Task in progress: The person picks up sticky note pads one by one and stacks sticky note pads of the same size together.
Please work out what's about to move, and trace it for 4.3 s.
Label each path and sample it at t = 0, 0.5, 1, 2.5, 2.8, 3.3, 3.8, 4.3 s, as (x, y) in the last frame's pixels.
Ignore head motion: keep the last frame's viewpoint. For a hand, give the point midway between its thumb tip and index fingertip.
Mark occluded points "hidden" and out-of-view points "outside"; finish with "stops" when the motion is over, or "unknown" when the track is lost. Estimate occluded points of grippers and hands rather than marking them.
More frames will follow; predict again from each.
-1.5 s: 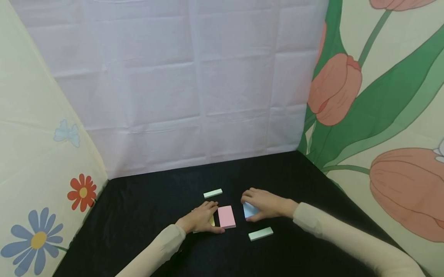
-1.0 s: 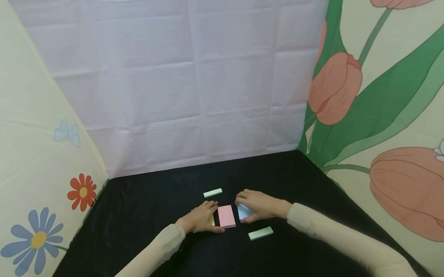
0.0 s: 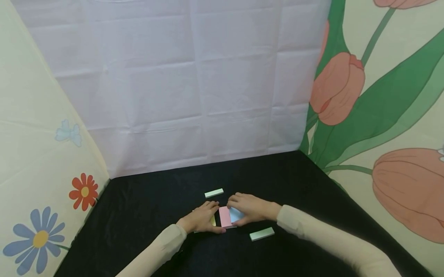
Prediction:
blue sticky note pad: (237, 214) (233, 215) (230, 215) stops
right hand: (239, 218) (234, 218) (231, 219) (228, 221) (228, 221) (227, 220) (234, 217) (241, 215)

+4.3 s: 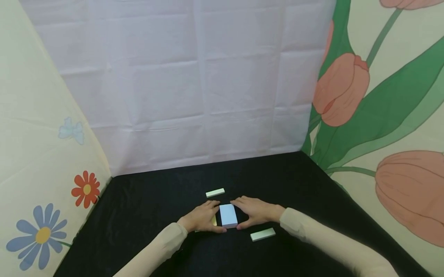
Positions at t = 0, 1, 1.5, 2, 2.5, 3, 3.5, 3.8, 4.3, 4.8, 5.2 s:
left hand: (233, 219) (229, 216) (228, 212) (227, 205) (226, 198) (223, 194) (222, 194) (220, 195) stops
right hand: (242, 215) (251, 220) (256, 223) (257, 227) (257, 232) (260, 237) (261, 239) stops

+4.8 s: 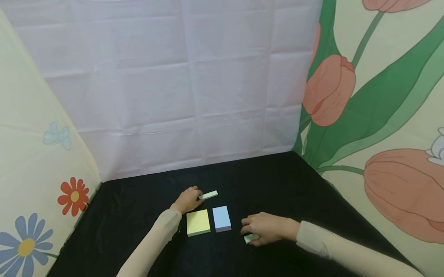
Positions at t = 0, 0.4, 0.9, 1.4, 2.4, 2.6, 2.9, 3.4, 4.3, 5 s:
narrow pale green sticky note pad: (255, 236) (255, 236) (255, 236) (254, 236) (254, 235) (254, 234) (253, 233) (252, 231) (251, 224) (249, 223)
right hand: (256, 242) (255, 242) (256, 242) (255, 242) (256, 240) (256, 239) (255, 238) (255, 234) (253, 224) (248, 218)

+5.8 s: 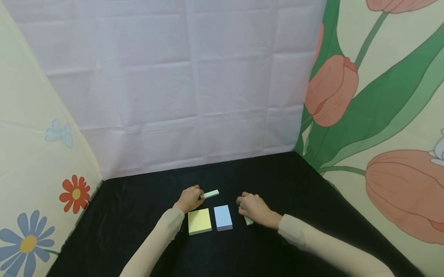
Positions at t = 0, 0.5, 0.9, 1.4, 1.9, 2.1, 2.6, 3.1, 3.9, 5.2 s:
right hand: (247, 207) (246, 208) (245, 208) (245, 208) (246, 209) (246, 209) (248, 215) (249, 216) (253, 216) (253, 217)

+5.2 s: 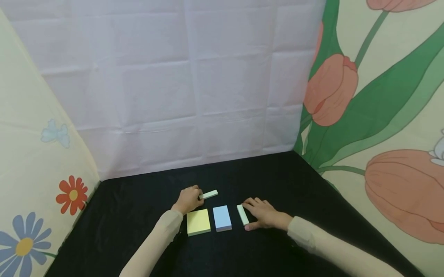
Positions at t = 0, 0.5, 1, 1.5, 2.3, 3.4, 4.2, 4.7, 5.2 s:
left hand: (212, 198) (212, 198) (213, 202) (215, 203) (221, 199) (224, 200) (223, 200) (224, 199) (223, 204)

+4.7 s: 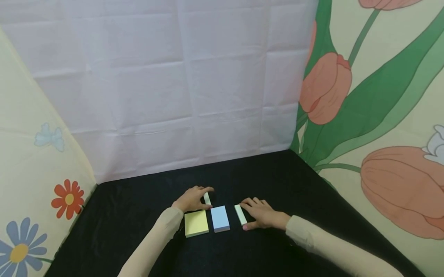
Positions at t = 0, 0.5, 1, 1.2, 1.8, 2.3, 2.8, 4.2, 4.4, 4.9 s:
narrow pale green sticky note pad: (207, 199) (207, 200) (207, 200) (206, 199) (206, 198) (206, 197) (206, 197) (211, 192) (213, 193) (219, 193)
left hand: (222, 200) (220, 205) (220, 201) (220, 200) (220, 198) (215, 190) (213, 189) (217, 184) (219, 184) (225, 184)

